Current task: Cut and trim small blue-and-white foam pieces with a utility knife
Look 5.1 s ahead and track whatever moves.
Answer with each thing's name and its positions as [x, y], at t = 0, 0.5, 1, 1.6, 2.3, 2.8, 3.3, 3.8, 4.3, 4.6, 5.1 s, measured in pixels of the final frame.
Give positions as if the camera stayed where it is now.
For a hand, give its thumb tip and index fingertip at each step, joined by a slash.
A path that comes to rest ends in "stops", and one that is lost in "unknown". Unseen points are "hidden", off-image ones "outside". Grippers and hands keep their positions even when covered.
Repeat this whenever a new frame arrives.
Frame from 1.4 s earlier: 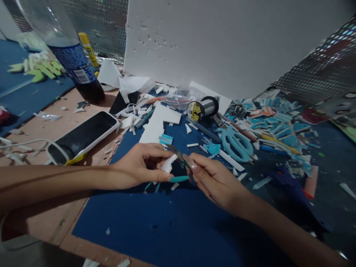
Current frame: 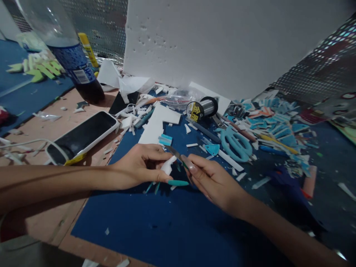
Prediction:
green utility knife: [185, 167] [185, 167] [185, 168] [185, 164] [184, 165] [182, 166] [202, 153] [200, 160] [190, 168] [187, 171] [186, 169]
small blue-and-white V-shaped foam piece: [169, 165] [168, 164] [169, 166] [169, 162] [168, 165] [168, 166] [168, 157] [170, 160] [170, 169] [169, 175] [169, 179]
left hand: [174, 178]/[176, 171] [173, 177]/[180, 166] [175, 179]/[179, 169] [174, 175]/[171, 175] [176, 177]/[177, 171] [175, 178]/[173, 177] [176, 157]/[174, 170] [174, 148]/[163, 172] [173, 156]/[158, 176] [175, 162]/[158, 180] [173, 163]/[161, 181]
right hand: [185, 161]/[194, 180] [183, 162]/[192, 180] [180, 162]/[190, 180] [185, 160]/[194, 179] [181, 163]/[190, 181] [179, 164]/[189, 182] [198, 147]/[187, 154] [180, 163]/[173, 157] [172, 177]/[176, 178] [170, 176]/[169, 180] [173, 176]/[171, 182]

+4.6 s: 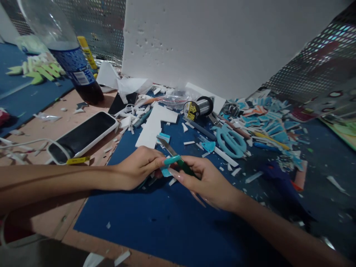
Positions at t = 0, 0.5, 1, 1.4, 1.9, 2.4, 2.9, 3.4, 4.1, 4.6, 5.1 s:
green utility knife: [184, 166] [183, 164] [185, 166] [188, 160] [190, 158] [189, 158] [188, 159] [186, 164] [182, 167] [188, 159] [185, 163]
small blue-and-white V-shaped foam piece: [167, 171] [168, 174] [168, 171] [170, 157] [169, 161] [168, 162] [166, 159] [167, 167] [169, 171] [168, 162] [168, 166]
left hand: [173, 158]/[157, 176] [170, 159]/[159, 177] [172, 156]/[157, 176] [171, 163]/[174, 149] [162, 159]/[173, 150] [166, 165]/[175, 152] [165, 164]/[173, 151] [166, 168]/[171, 169] [169, 174]/[175, 174] [170, 173]/[172, 155] [171, 174]/[172, 163]
right hand: [168, 171]/[168, 175] [171, 171]/[169, 177] [170, 174]/[165, 172] [171, 168]/[169, 166] [184, 152]/[177, 164] [186, 152]/[181, 166] [188, 155]/[195, 177] [184, 162]/[195, 182] [180, 166]/[194, 188] [189, 155]/[194, 178] [183, 160]/[194, 182]

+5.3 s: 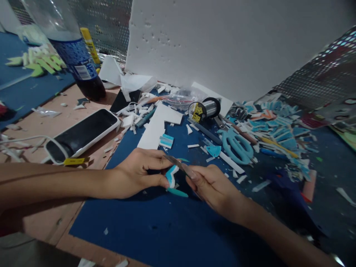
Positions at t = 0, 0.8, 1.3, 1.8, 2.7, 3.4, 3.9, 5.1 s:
green utility knife: [189, 172] [189, 173] [200, 157] [199, 169] [198, 167] [201, 164] [199, 165] [206, 155]
small blue-and-white V-shaped foam piece: [171, 175] [172, 177] [170, 170] [171, 170] [169, 168] [173, 166] [172, 173] [164, 153]
left hand: [175, 182]/[176, 178] [174, 183]/[183, 174] [171, 177]/[177, 158] [173, 174]/[173, 161] [171, 172]/[173, 158] [173, 176]/[179, 151] [177, 184]/[176, 158] [171, 163]/[177, 143]
right hand: [187, 170]/[198, 193] [187, 170]/[198, 196] [191, 162]/[184, 168] [179, 174]/[174, 174] [175, 173]/[171, 167] [176, 174]/[176, 170] [175, 173]/[176, 174] [207, 156]/[190, 151]

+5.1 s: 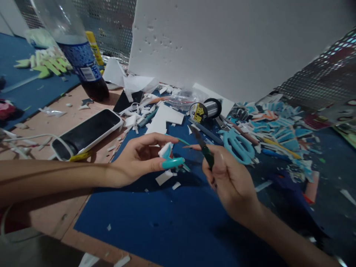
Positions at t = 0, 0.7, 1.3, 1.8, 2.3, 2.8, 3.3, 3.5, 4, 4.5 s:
green utility knife: [207, 154] [189, 167] [189, 168] [187, 170] [186, 169] [213, 147] [200, 166] [200, 167] [200, 170] [204, 180]
small blue-and-white V-shaped foam piece: [166, 151] [170, 153] [169, 156] [170, 160] [174, 160] [174, 154] [174, 155] [174, 155] [174, 157] [174, 159]
left hand: [173, 161]/[179, 142] [174, 170]/[182, 141] [171, 172]/[179, 147] [176, 177]/[179, 153] [174, 175]/[179, 145] [177, 164]/[181, 146] [176, 164]/[180, 153] [175, 164]/[180, 154] [174, 166]/[181, 158] [174, 169]/[183, 161]
right hand: [208, 155]/[191, 150] [191, 168]/[189, 154] [193, 168]/[187, 154] [194, 166]/[186, 155] [190, 167]/[184, 154] [206, 145]/[202, 161] [197, 165]/[198, 187] [195, 165]/[197, 188] [194, 169]/[200, 192] [190, 166]/[200, 193]

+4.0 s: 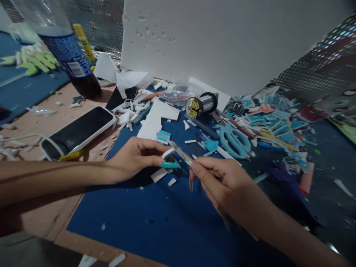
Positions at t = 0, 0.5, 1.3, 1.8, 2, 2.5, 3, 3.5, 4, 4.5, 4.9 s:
green utility knife: [195, 165] [199, 175] [197, 181] [195, 184] [193, 184] [186, 186] [209, 166] [200, 167] [191, 164] [186, 168] [181, 171]
small blue-and-white V-shaped foam piece: [168, 153] [168, 155] [169, 154] [170, 155] [170, 156] [173, 160] [170, 152] [170, 154] [169, 155] [169, 160] [169, 162]
left hand: [168, 162]/[175, 154] [169, 165]/[177, 157] [168, 166]/[176, 158] [170, 166]/[179, 159] [172, 168]/[179, 160] [172, 171]/[174, 168] [169, 164]/[178, 145] [169, 167]/[173, 151] [168, 168]/[173, 152] [166, 169]/[171, 157] [168, 171]/[175, 162]
right hand: [188, 164]/[195, 187] [184, 161]/[194, 188] [181, 160]/[188, 187] [178, 159]/[183, 187] [177, 158]/[181, 186] [171, 163]/[176, 193] [199, 142]/[194, 166] [193, 150]/[185, 172] [184, 160]/[188, 184] [179, 163]/[182, 189] [176, 164]/[180, 191]

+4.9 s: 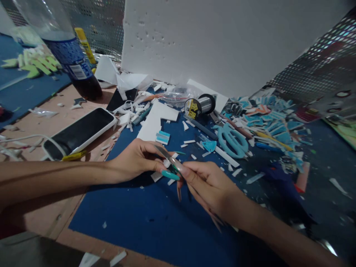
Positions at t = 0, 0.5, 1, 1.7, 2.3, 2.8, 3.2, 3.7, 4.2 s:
green utility knife: [180, 170] [181, 172] [179, 174] [203, 150] [201, 155] [198, 156] [197, 153] [184, 161] [184, 160]
small blue-and-white V-shaped foam piece: [169, 161] [169, 160] [171, 157] [164, 152] [172, 161] [169, 162] [165, 161] [162, 163] [160, 165]
left hand: [167, 170]/[174, 161] [167, 170]/[176, 158] [167, 168]/[175, 156] [169, 148]/[173, 144] [170, 168]/[177, 146] [170, 169]/[176, 147] [168, 169]/[173, 152] [168, 174]/[175, 151] [167, 175]/[179, 150]
right hand: [175, 163]/[179, 189] [175, 165]/[180, 192] [173, 170]/[180, 200] [188, 144]/[184, 152] [177, 155]/[179, 158] [176, 158]/[176, 159] [193, 150]/[188, 169] [183, 160]/[191, 176] [186, 160]/[190, 174]

